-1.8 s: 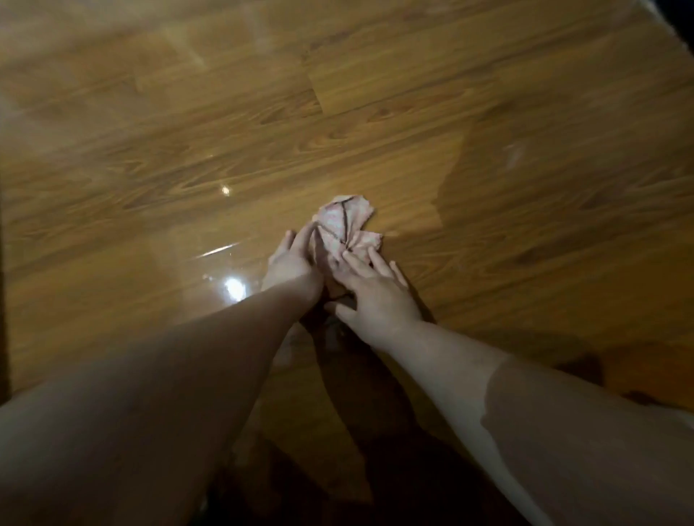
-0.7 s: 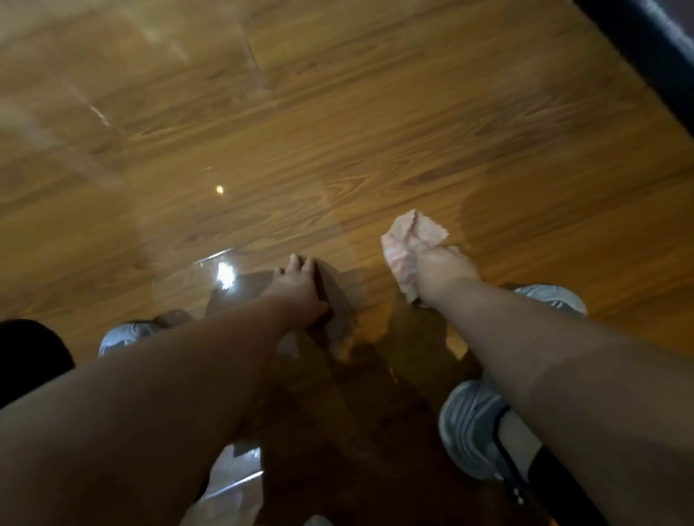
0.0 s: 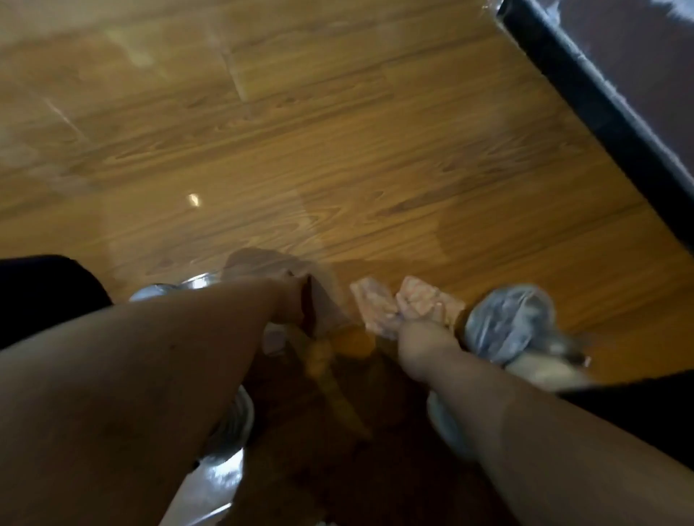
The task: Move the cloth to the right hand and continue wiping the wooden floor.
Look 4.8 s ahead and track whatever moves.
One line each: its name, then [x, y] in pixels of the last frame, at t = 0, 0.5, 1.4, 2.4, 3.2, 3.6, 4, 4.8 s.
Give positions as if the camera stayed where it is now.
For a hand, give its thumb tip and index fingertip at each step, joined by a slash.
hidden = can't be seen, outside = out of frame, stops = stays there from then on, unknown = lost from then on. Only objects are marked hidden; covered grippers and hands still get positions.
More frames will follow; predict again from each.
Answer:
pink cleaning cloth: [407, 306] [453, 270] [460, 242] [508, 169] [486, 127] [474, 105] [373, 119] [371, 69]
left hand: [303, 323]/[306, 285] [321, 279]/[329, 240] [351, 268]/[338, 209] [353, 209]/[330, 162] [353, 194]/[339, 138] [354, 193]/[334, 141] [341, 139]/[305, 101] [357, 133]/[303, 97]
right hand: [400, 344]/[371, 312] [444, 299]/[431, 265] [451, 262]/[439, 245] [496, 186]/[495, 169] [458, 137]/[462, 119] [461, 117]/[459, 104] [367, 136]/[347, 130] [369, 81]/[354, 75]

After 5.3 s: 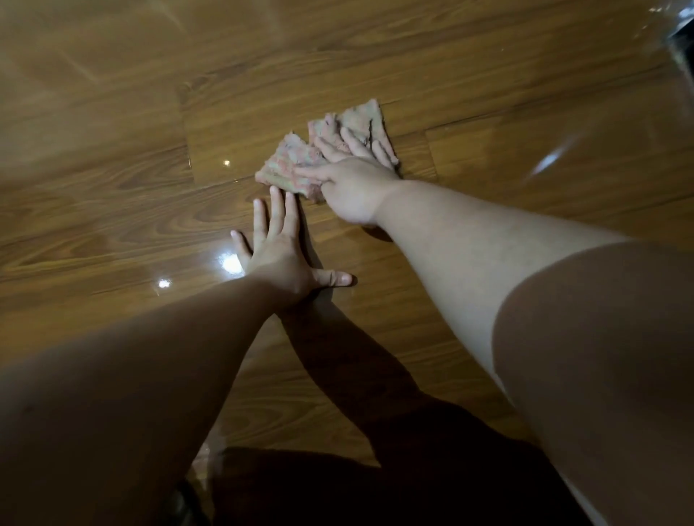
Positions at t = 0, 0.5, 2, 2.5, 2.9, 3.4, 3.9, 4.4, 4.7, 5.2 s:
pink cleaning cloth: [329, 152] [501, 160] [504, 123] [530, 103] [662, 90] outside [534, 166] [579, 223] [610, 239] [644, 290]
left hand: [355, 285]/[289, 186] [350, 269]/[293, 188] [476, 225]/[428, 130] [493, 244]/[474, 136] [503, 251]/[476, 159] [538, 255]/[507, 163] [478, 254]/[465, 152] [474, 257]/[464, 158] [665, 293]/[652, 237] unknown
right hand: [328, 181]/[292, 164] [471, 179]/[471, 151] [492, 150]/[464, 129] [519, 130]/[495, 102] [647, 111]/[663, 74] outside [521, 192]/[506, 146] [554, 250]/[542, 207] outside outside

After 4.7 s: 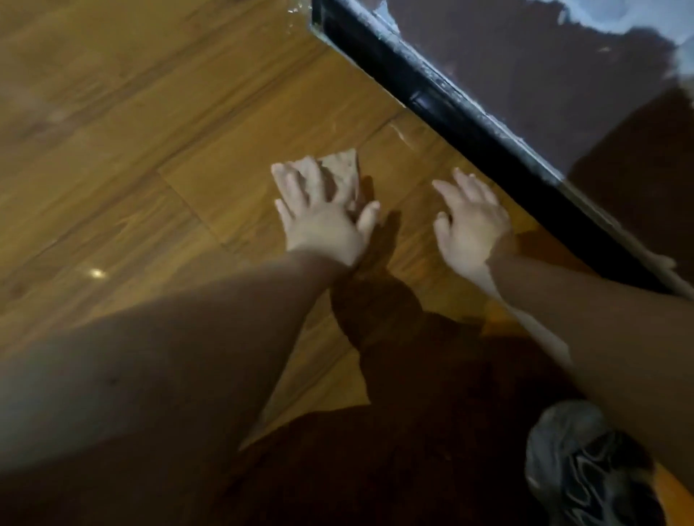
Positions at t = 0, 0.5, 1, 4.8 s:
pink cleaning cloth: [320, 182] [362, 206] [405, 231] [490, 525]
right hand: [442, 209]/[437, 175] [467, 219]/[466, 185] [437, 204]/[420, 168] outside/[471, 517]

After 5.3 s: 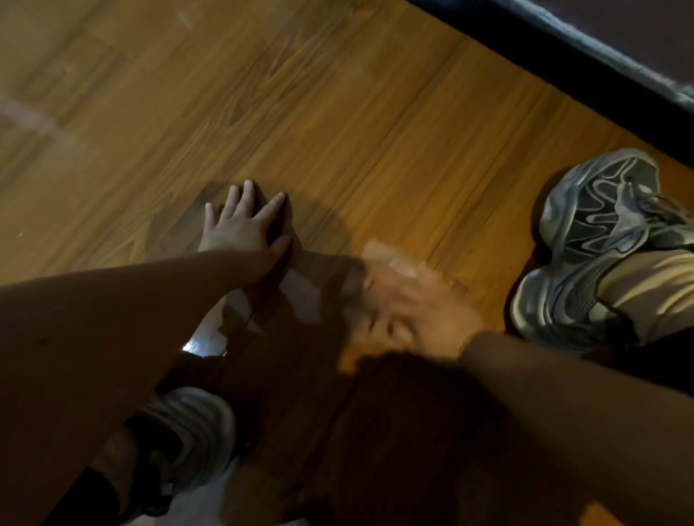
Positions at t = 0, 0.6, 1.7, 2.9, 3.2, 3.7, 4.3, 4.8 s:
pink cleaning cloth: [390, 287] [353, 172] [254, 131] [159, 200] [187, 193] [179, 235] [133, 210] [63, 203]
left hand: [289, 232]/[281, 187] [258, 173]/[262, 132] [228, 168]/[149, 127] [107, 244]/[103, 222] [117, 248]/[121, 232] [87, 264]/[82, 251] [14, 348]/outside [14, 360]/outside
right hand: [389, 322]/[366, 287] [358, 182]/[360, 146] [273, 144]/[232, 143] [168, 233]/[130, 214] [170, 223]/[164, 183] [175, 276]/[161, 237] [126, 238]/[111, 207] [59, 230]/[64, 209]

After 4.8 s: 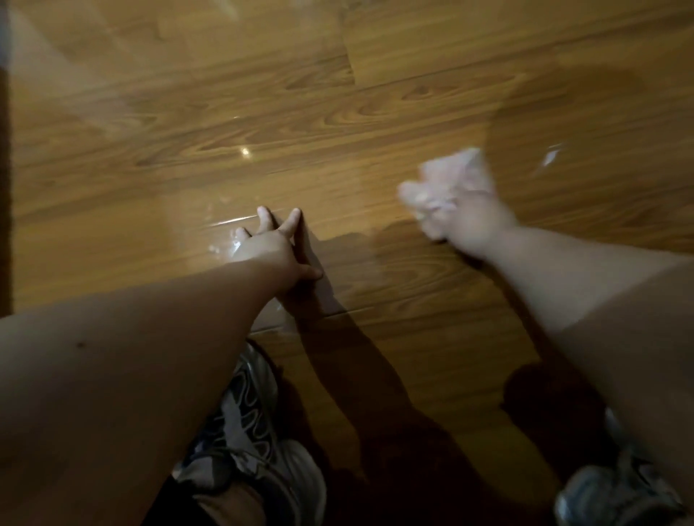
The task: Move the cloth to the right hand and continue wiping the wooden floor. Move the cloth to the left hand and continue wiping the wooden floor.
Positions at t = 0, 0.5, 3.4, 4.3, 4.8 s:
pink cleaning cloth: [447, 191] [296, 252] outside outside outside
left hand: [319, 275]/[297, 207] [287, 247]/[294, 228] outside [42, 166]/[56, 178] outside
right hand: [430, 210]/[432, 189] [281, 237]/[277, 231] [88, 120]/[84, 93] [43, 49]/[53, 18] [58, 35]/[77, 4]

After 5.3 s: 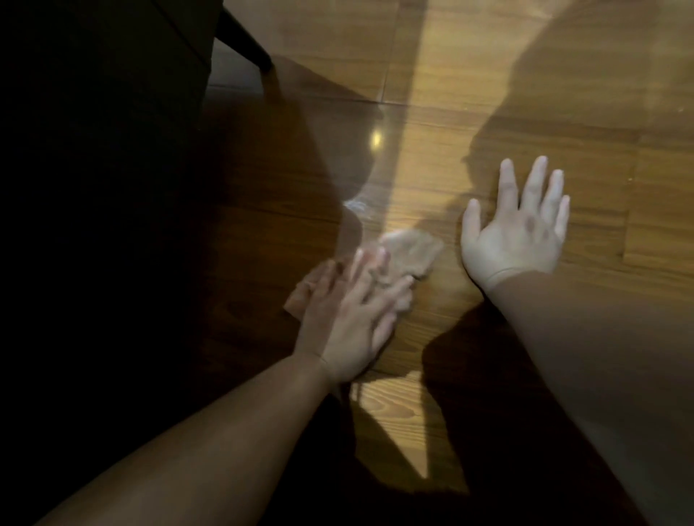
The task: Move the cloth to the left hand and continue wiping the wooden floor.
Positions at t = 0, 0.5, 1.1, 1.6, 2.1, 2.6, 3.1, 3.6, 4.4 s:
pink cleaning cloth: [363, 273] [388, 312] [360, 225] [323, 157] [343, 112] [416, 168] [482, 135] [450, 136] [504, 195]
left hand: [388, 311]/[400, 274] [425, 359]/[436, 312] [382, 258]/[393, 230] [350, 174]/[352, 142] [374, 124]/[372, 98] [432, 193]/[448, 171] [460, 121]/[467, 71] [334, 182]/[322, 140] [352, 173]/[331, 138]
right hand: [475, 200]/[513, 161] [475, 200]/[511, 158] [471, 208]/[507, 168] [473, 198]/[507, 155] [474, 200]/[508, 158] [478, 204]/[508, 167] [474, 208]/[505, 175] [417, 165]/[414, 131] [463, 219]/[479, 185]

